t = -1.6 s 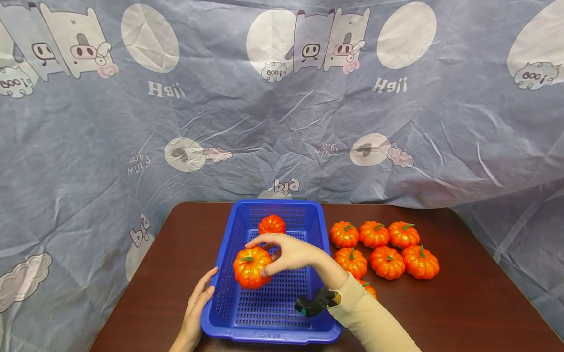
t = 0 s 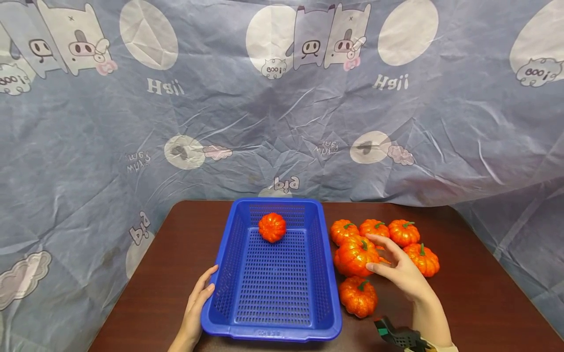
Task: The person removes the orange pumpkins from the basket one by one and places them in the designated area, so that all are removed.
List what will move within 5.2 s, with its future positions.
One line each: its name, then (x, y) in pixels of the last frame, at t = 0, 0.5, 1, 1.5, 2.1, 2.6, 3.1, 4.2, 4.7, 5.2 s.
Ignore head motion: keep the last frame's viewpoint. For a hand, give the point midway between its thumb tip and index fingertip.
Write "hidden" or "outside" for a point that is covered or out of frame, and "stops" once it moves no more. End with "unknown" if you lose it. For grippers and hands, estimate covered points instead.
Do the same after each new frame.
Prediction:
orange pumpkin: (357, 256) (381, 270) (397, 284) (396, 292) stops
right hand: (373, 250) (396, 266) (413, 280) (412, 285) (408, 286) (405, 256) (369, 223) (290, 205) (281, 208) (282, 214)

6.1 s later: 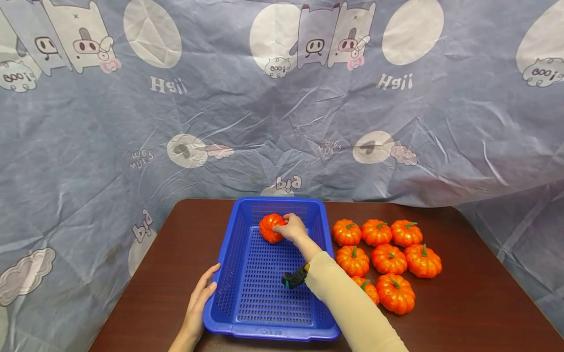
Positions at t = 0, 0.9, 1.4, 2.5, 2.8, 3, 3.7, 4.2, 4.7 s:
orange pumpkin: (273, 228) (272, 217) (287, 210) (383, 229) (409, 239) (422, 248) (445, 282) (442, 292) (434, 295)
right hand: (285, 223) (285, 212) (302, 206) (398, 232) (425, 242) (437, 251) (458, 286) (452, 296) (445, 301)

